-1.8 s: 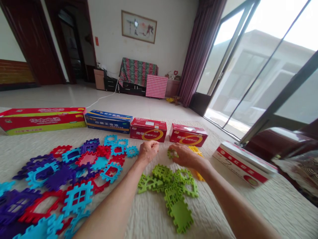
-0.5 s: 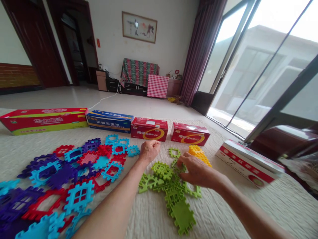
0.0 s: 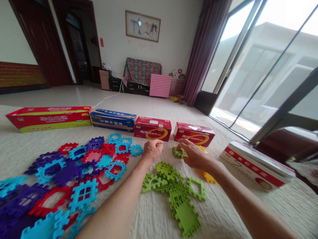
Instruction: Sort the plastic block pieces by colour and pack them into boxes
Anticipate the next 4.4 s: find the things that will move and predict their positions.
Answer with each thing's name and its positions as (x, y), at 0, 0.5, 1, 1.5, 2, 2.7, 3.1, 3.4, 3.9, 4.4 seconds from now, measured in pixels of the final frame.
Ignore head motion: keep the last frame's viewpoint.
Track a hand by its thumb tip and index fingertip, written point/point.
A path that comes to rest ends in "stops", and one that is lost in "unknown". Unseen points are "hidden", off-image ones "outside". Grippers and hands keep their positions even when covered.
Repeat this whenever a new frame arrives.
green square window piece: (164, 169) (165, 168) (168, 168) (182, 168) (186, 161) (179, 151) (179, 151) hidden hidden hidden
green square lattice piece: hidden hidden (177, 179) (177, 179) (177, 179) (177, 179) (179, 166) (179, 148) stops
right hand: (188, 157)/(178, 152) (165, 173)/(165, 167) (171, 162)/(177, 170) (187, 163)/(187, 162) (191, 167)/(185, 161) (186, 185)/(179, 172) (186, 174)/(179, 164) (183, 152)/(180, 147) (197, 177)/(189, 169) (207, 193)/(195, 183)

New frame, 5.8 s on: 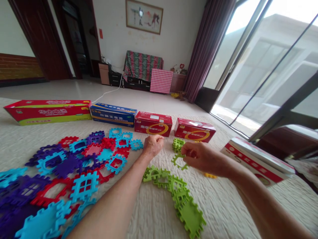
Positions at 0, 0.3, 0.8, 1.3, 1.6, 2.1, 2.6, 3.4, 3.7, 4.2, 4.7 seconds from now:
green open square frame piece: (180, 161) (183, 166) (182, 165) (179, 144) (179, 143) (179, 143) (179, 143) (179, 143) (179, 143) hidden hidden
green square arch piece: (161, 180) (161, 180) (161, 180) (161, 180) (161, 180) (160, 191) (176, 176) (176, 170) (176, 170) (179, 145) (179, 147)
right hand: (186, 160)/(183, 159) (191, 169)/(185, 164) (189, 171)/(180, 163) (185, 148)/(179, 142) (167, 175)/(162, 168) (165, 184)/(159, 180) (182, 171)/(172, 168) (183, 176)/(174, 167) (184, 176)/(175, 170) (185, 154)/(178, 140) (184, 155)/(177, 142)

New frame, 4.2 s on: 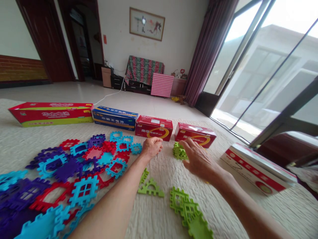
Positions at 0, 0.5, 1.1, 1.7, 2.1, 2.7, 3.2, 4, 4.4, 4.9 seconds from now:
green triangular piece: (144, 176) (144, 176) (144, 176) (145, 168) (161, 171) (183, 154) (183, 157) stops
green four-pane window piece: (189, 210) (189, 210) (189, 210) (189, 210) (189, 210) (189, 210) (189, 210) (189, 210) (189, 213) (180, 186)
left hand: (161, 144)/(163, 141) (160, 143)/(162, 141) (156, 138)/(158, 136) (164, 140)/(165, 138) (164, 142)/(165, 139) (166, 146)/(168, 143) stops
right hand: (186, 160)/(178, 145) (185, 160)/(178, 147) (148, 188)/(145, 173) (148, 176)/(146, 164) (172, 175)/(167, 171) (190, 162)/(180, 146) (191, 165)/(183, 150) (192, 179)/(185, 172) (185, 206)/(182, 198) (187, 195)/(180, 190)

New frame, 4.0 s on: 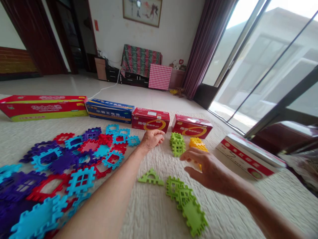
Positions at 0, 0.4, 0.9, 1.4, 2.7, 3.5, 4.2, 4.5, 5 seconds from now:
green four-pane window piece: (184, 195) (184, 198) (175, 175) (179, 159) (180, 152) (180, 152) hidden hidden hidden
green square cut-out piece: (174, 187) (174, 187) (174, 187) (174, 187) (185, 191) (184, 177) (182, 155) stops
solid green square piece: (194, 216) (194, 216) (194, 216) (194, 216) (194, 216) (194, 216) (194, 216) (188, 232) (179, 178)
right hand: (188, 168)/(180, 162) (180, 192)/(177, 185) (182, 183)/(176, 178) (182, 169)/(176, 157) (193, 185)/(193, 186) (195, 183)/(183, 175) (198, 221)/(184, 211) (190, 210)/(183, 210) (182, 192)/(177, 183)

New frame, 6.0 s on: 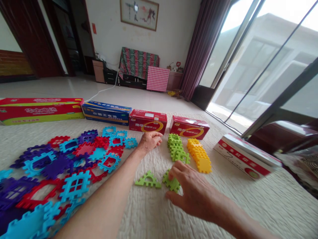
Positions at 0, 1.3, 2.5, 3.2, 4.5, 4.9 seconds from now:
solid green square piece: (172, 181) (180, 160) stops
green triangular arch piece: (148, 181) (161, 181) (180, 171) stops
left hand: (160, 139)/(162, 136) (160, 139)/(162, 136) (159, 139)/(163, 137) (162, 142)/(165, 140) (29, 196)/(56, 180) (47, 163)/(63, 155)
right hand: (173, 191)/(171, 185) (166, 185)/(155, 177) (196, 164)/(188, 158) (191, 163)/(183, 152) (123, 188)/(120, 179) (89, 159)/(88, 152)

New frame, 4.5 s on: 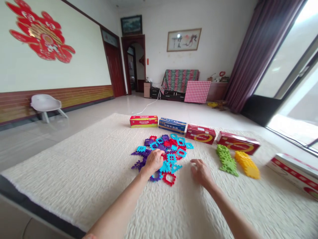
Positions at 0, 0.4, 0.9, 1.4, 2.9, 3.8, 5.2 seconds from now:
red square window piece: (153, 138) (153, 138) (155, 137) (155, 130) (192, 162) stops
solid red square piece: (173, 142) (173, 142) (170, 140) (179, 137) (197, 152) stops
red toothed square piece: (167, 144) (167, 144) (167, 144) (167, 144) (173, 140) (198, 146) (206, 156)
left hand: (162, 156)/(166, 153) (160, 146)/(162, 145) (154, 137)/(155, 136) (154, 129)/(154, 130) (170, 145)/(170, 142) (195, 149)/(194, 143) (157, 150)/(159, 146)
right hand: (194, 166)/(191, 162) (176, 148)/(173, 145) (170, 141)/(169, 142) (180, 134)/(178, 134) (174, 143)/(174, 142) (199, 149)/(196, 146) (172, 152)/(169, 144)

